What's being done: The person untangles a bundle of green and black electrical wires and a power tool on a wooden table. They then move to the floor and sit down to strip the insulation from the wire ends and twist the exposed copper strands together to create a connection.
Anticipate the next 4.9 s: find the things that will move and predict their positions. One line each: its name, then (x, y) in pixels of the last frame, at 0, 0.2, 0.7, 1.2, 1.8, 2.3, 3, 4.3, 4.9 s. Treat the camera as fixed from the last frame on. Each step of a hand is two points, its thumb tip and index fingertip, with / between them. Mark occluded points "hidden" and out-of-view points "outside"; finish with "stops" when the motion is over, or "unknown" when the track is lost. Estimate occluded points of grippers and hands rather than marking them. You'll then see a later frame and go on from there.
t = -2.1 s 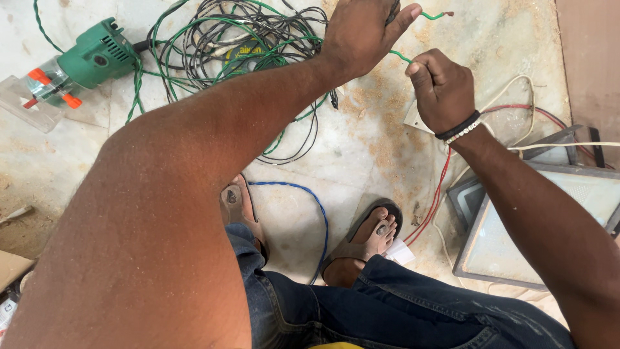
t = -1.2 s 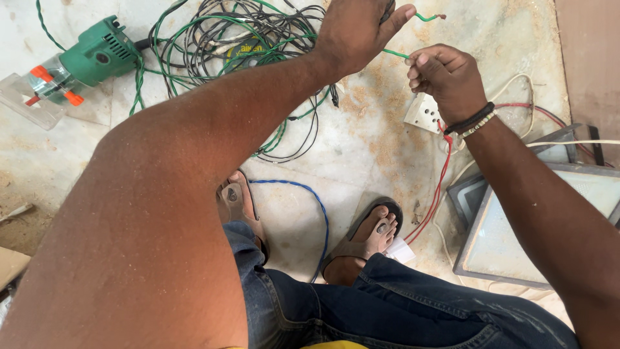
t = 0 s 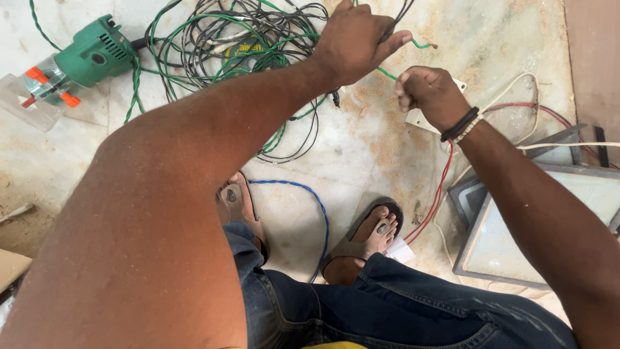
green twin wire: (386, 74) (385, 71) (407, 51) (403, 51) (414, 83) (484, 14) (436, 32) (399, 49) (403, 45)
black twin wire: (397, 19) (394, 19) (393, 21) (387, 25) (419, 36) outside (502, 126) outside (387, 4)
left hand: (410, 36)/(381, 41) (405, 37)/(376, 42) (403, 41)/(375, 44) (395, 45)/(367, 55) (415, 74)/(387, 79) outside/(454, 40) (495, 161)/(468, 147) (401, 31)/(371, 46) (402, 26)/(375, 50)
right hand: (405, 76)/(399, 92) (426, 54)/(421, 51) (426, 48)/(422, 72) (422, 47)/(420, 66) (433, 77)/(422, 91) (444, 44)/(435, 38) (439, 58)/(428, 55) (418, 60)/(417, 65) (427, 33)/(423, 63)

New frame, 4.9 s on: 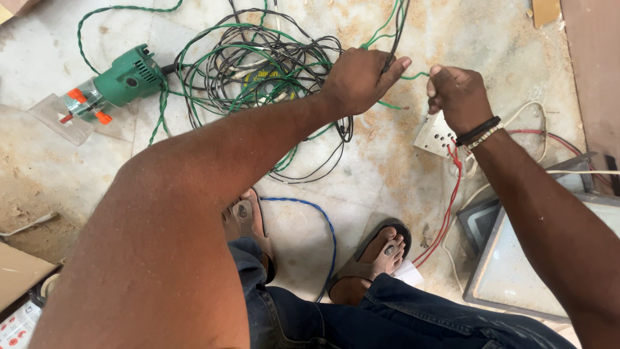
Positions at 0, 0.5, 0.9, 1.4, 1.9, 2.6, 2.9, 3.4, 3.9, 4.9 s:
green twin wire: (411, 77) (395, 97) (404, 99) (399, 94) (391, 96) stops
black twin wire: (396, 41) (395, 37) (404, 41) (394, 48) (387, 54) stops
white switch socket box: (436, 137) (436, 137) (436, 137) (436, 137) (436, 137) (433, 125) (431, 122) (436, 127) stops
left hand: (409, 61)/(384, 80) (412, 51)/(387, 74) (421, 56)/(390, 79) (413, 51)/(381, 71) (405, 55)/(376, 75) (400, 53)/(374, 71) (400, 52)/(376, 74) (402, 55)/(376, 74) (402, 57)/(379, 66) (404, 56)/(374, 73)
right hand: (434, 66)/(430, 93) (412, 96)/(412, 106) (421, 96)/(420, 116) (454, 129)/(471, 136) (488, 127)/(490, 102) (447, 130)/(453, 109) (446, 136)/(446, 121) (455, 134)/(456, 120) (458, 128)/(465, 115) (453, 133)/(458, 122)

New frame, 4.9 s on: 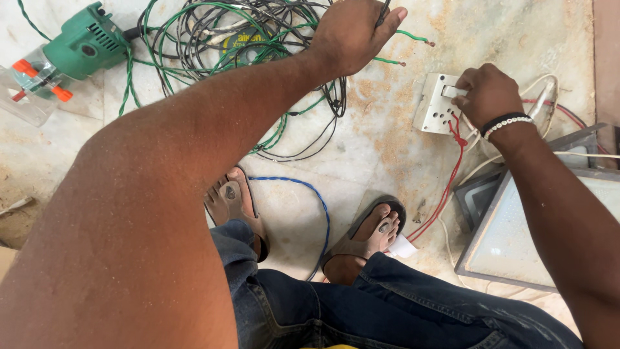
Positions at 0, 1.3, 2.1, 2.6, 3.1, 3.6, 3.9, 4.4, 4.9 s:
green twin wire: (387, 61) (383, 63) (387, 66) (385, 69) (383, 68) (382, 67) (394, 76) stops
black twin wire: (384, 12) (378, 19) (384, 19) (384, 18) (382, 18) (382, 14) (400, 19) (392, 17) (399, 14)
left hand: (404, 14)/(370, 35) (397, 21)/(375, 26) (403, 24)/(379, 27) (401, 25)/(371, 47) (398, 26)/(368, 48) (397, 24)/(366, 47) (412, 34)/(380, 54) (405, 29)/(373, 49) (409, 32)/(381, 50)
right hand: (454, 102)/(461, 90) (455, 93)/(468, 79) (458, 92)/(472, 81) (446, 92)/(469, 75) (443, 94)/(461, 78) (452, 95)/(466, 83) (448, 92)/(466, 86) (460, 97)/(462, 79) (460, 95)/(469, 81)

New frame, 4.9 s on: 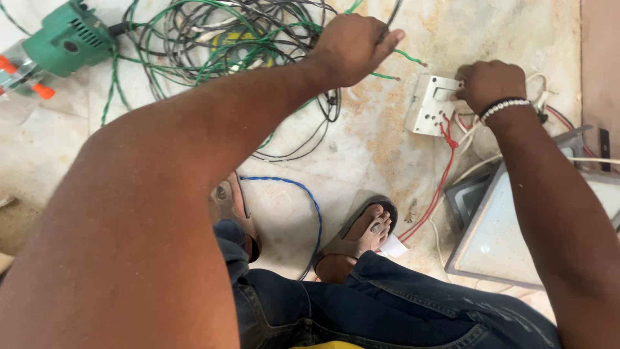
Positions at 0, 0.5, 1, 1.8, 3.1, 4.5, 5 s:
green twin wire: (384, 76) (380, 73) (380, 76) (403, 58) (380, 80) (403, 81) (416, 94)
black twin wire: (392, 15) (387, 16) (389, 17) (392, 19) (374, 27) (389, 29) (404, 36)
white switch socket box: (433, 105) (433, 109) (434, 107) (418, 148) stops
left hand: (402, 33)/(374, 51) (399, 30)/(369, 48) (399, 33)/(368, 53) (402, 38)/(372, 54) (390, 35)/(364, 56) (411, 38)/(389, 76) (417, 61)/(403, 63)
right hand: (453, 97)/(462, 83) (445, 98)/(463, 82) (440, 97)/(463, 82) (431, 60)/(430, 60) (412, 76)/(398, 83) (423, 55)/(412, 46) (478, 27)/(458, 38)

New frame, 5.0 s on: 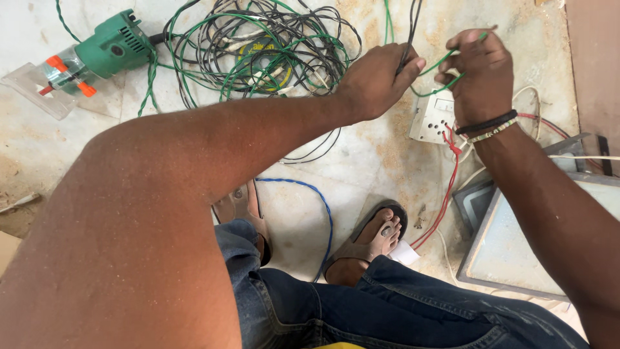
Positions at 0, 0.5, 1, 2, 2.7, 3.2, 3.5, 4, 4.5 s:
green twin wire: (422, 93) (422, 91) (418, 94) (411, 43) (423, 85) (420, 83) (424, 86) (409, 60) (414, 91)
black twin wire: (410, 41) (418, 63) (418, 80) (365, 96) (363, 98) (368, 121) (363, 124) (364, 122) (353, 118)
left hand: (423, 61)/(409, 66) (419, 99)/(398, 103) (419, 118)/(393, 122) (418, 64)/(406, 77) (415, 63)/(402, 78) (415, 77)/(405, 83) (410, 85)/(405, 88) (412, 79)/(402, 85) (409, 84)/(400, 84)
right hand: (476, 30)/(459, 43) (452, 36)/(443, 38) (435, 52)/(435, 55) (425, 70)/(425, 62) (428, 67)/(429, 66) (420, 66)/(419, 70) (436, 54)/(434, 70) (416, 76)/(421, 74) (420, 77)/(416, 82)

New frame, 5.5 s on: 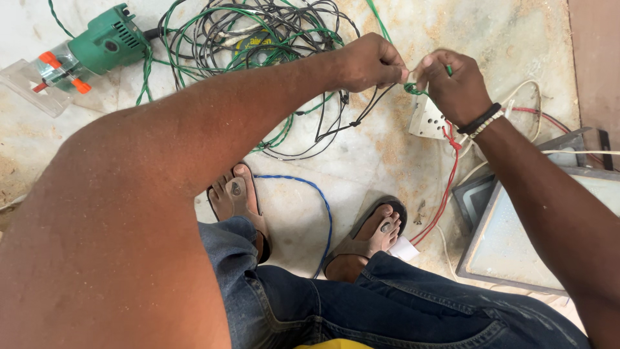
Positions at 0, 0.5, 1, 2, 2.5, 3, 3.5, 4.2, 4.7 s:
green twin wire: (413, 88) (413, 86) (414, 81) (408, 51) (408, 51) (414, 48) (435, 67) (417, 60) (423, 62)
black twin wire: (357, 121) (359, 122) (360, 122) (360, 108) (358, 112) (379, 120) (434, 102) (357, 115) (351, 112)
left hand: (406, 76)/(399, 82) (411, 78)/(401, 83) (412, 76)/(397, 86) (400, 80)/(394, 82) (402, 81)/(396, 86) (426, 104)/(418, 104) (430, 101)/(424, 105) (408, 92)/(406, 92) (409, 96)/(405, 98)
right hand: (421, 58)/(419, 75) (415, 70)/(416, 75) (415, 66)/(421, 79) (415, 67)/(419, 69) (418, 71)/(420, 81) (436, 73)/(436, 72) (440, 96)/(444, 100) (426, 87)/(425, 91) (431, 79)/(427, 86)

